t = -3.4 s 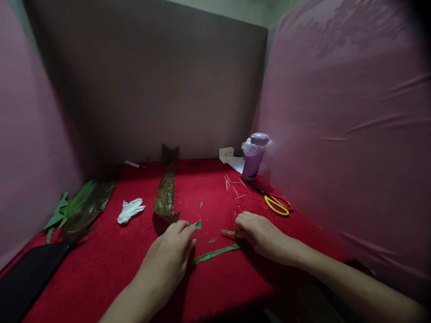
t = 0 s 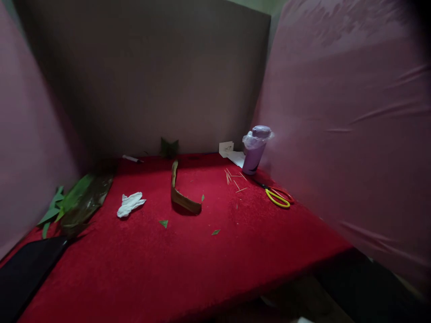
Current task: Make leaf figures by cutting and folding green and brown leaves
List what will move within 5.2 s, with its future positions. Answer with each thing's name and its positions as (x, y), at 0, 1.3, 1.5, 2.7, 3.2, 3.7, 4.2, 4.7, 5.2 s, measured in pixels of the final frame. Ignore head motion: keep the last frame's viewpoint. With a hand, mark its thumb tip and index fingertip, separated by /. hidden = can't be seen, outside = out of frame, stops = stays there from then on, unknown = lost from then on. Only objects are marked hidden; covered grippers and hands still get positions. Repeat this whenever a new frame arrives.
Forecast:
long brown leaf: (177, 196) (177, 196) (174, 192) (193, 187) (189, 187) (187, 183) (200, 180) stops

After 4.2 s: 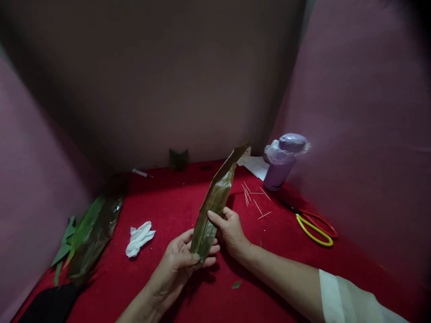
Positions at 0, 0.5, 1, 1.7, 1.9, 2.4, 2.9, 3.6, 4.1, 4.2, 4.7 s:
long brown leaf: (214, 205) (217, 201) (216, 201) (210, 195) (217, 189) (216, 192) (217, 191) (212, 193) (212, 195) (211, 196) (222, 201)
left hand: (205, 258)/(209, 232) (206, 251)/(205, 238) (206, 255)/(206, 238) (200, 237)/(199, 240) (199, 236)/(201, 240) (201, 237)/(198, 238) (197, 233)/(197, 239) (193, 230)/(199, 238) (197, 237)/(198, 237) (198, 237)/(195, 239) (194, 242)/(199, 233)
right hand: (209, 212)/(211, 214) (211, 209)/(213, 211) (210, 209)/(211, 212) (198, 229)/(201, 232) (198, 226)/(203, 233) (198, 228)/(202, 240) (199, 231)/(200, 241) (201, 230)/(200, 237) (199, 230)/(200, 237) (197, 231)/(198, 240) (200, 232)/(200, 243)

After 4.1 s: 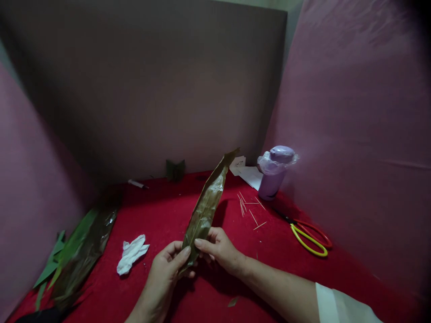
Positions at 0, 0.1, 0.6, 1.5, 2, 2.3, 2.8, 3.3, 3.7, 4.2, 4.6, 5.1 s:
long brown leaf: (207, 205) (207, 206) (217, 211) (212, 221) (213, 219) (212, 219) (211, 217) (203, 222) (199, 235) (189, 227) (190, 229) (185, 237)
left hand: (192, 249)/(193, 250) (194, 250)/(191, 251) (190, 255)/(195, 245) (190, 255)/(195, 248) (189, 260)/(195, 247) (191, 255)/(195, 246) (192, 253)/(190, 241) (191, 251)/(189, 244) (181, 262)/(178, 258) (157, 254)/(154, 249) (156, 254)/(151, 252) (155, 258)/(154, 255)
right hand: (195, 242)/(195, 249) (193, 243)/(194, 252) (196, 245)/(196, 256) (193, 247)/(196, 255) (194, 249)/(198, 253) (196, 246)/(198, 254) (196, 246)/(192, 238) (198, 240)/(198, 238) (219, 203)/(219, 203) (238, 188)/(236, 189) (238, 189)/(237, 189) (192, 271)/(184, 243)

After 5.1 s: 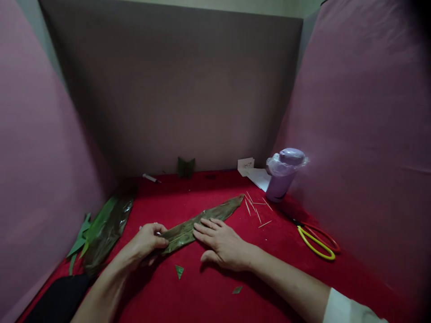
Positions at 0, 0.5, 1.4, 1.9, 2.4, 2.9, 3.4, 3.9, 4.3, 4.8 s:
long brown leaf: (195, 226) (196, 225) (197, 219) (205, 222) (206, 223) (208, 225) (214, 222) (213, 222) (212, 223) (208, 225)
left hand: (169, 241)/(167, 239) (172, 239)/(166, 239) (171, 234)/(167, 235) (189, 240)/(184, 240) (186, 244)/(185, 238) (179, 248)/(180, 236) (188, 250)/(190, 252) (187, 245)/(190, 252) (181, 250)/(190, 254) (183, 250)/(190, 253)
right hand: (201, 255)/(194, 231) (213, 226)/(211, 209) (214, 222)/(212, 205) (205, 234)/(202, 236) (219, 221)/(212, 222) (220, 231)/(215, 231) (218, 233)/(217, 232) (221, 214)/(219, 213) (222, 214)/(222, 203) (211, 226)/(208, 220)

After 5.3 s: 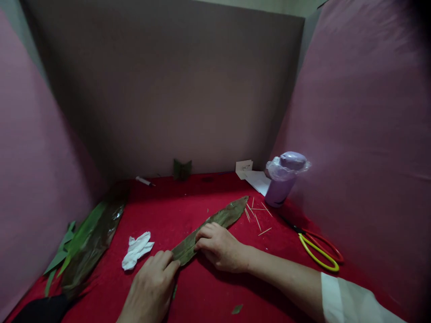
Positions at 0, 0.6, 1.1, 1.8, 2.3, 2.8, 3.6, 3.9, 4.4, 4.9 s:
long brown leaf: (202, 232) (198, 235) (197, 233) (196, 236) (194, 235) (201, 230) (203, 231) (207, 228) (211, 223) (211, 223)
left hand: (166, 273)/(182, 266) (165, 272)/(172, 273) (165, 262)/(166, 273) (161, 262)/(173, 259) (162, 266)/(177, 263) (167, 266)/(177, 261) (168, 262)/(183, 261) (201, 241)/(208, 242) (205, 234)/(212, 234) (203, 233)/(212, 234)
right hand: (203, 249)/(196, 250) (196, 245)/(195, 248) (195, 238)/(196, 239) (195, 239)/(193, 237) (196, 235)/(195, 233) (215, 219)/(215, 222) (216, 224)/(214, 221) (217, 223)/(215, 221) (236, 209)/(228, 209) (238, 202)/(233, 203)

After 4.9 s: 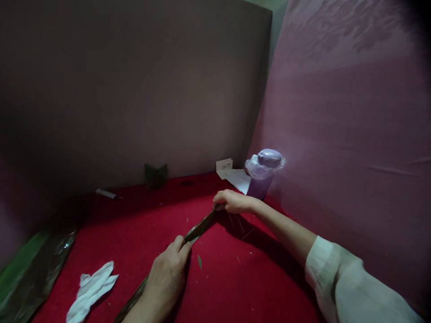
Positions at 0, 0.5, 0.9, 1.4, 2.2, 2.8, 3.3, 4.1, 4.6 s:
long brown leaf: (189, 239) (190, 238) (190, 238) (190, 237) (191, 235) (190, 237) (190, 238) (189, 237) (181, 253)
left hand: (180, 254)/(191, 252) (179, 254)/(191, 250) (179, 254)/(192, 250) (178, 255)/(192, 251) (178, 256)/(193, 247) (176, 256)/(193, 247) (176, 256)/(192, 249) (182, 255)/(192, 249) (160, 286)/(180, 270)
right hand: (219, 208)/(214, 211) (228, 199)/(225, 203) (233, 201)/(227, 202) (232, 185)/(226, 188) (205, 263)/(195, 230) (217, 233)/(211, 213) (222, 215)/(220, 203) (197, 267)/(192, 240) (202, 258)/(197, 235)

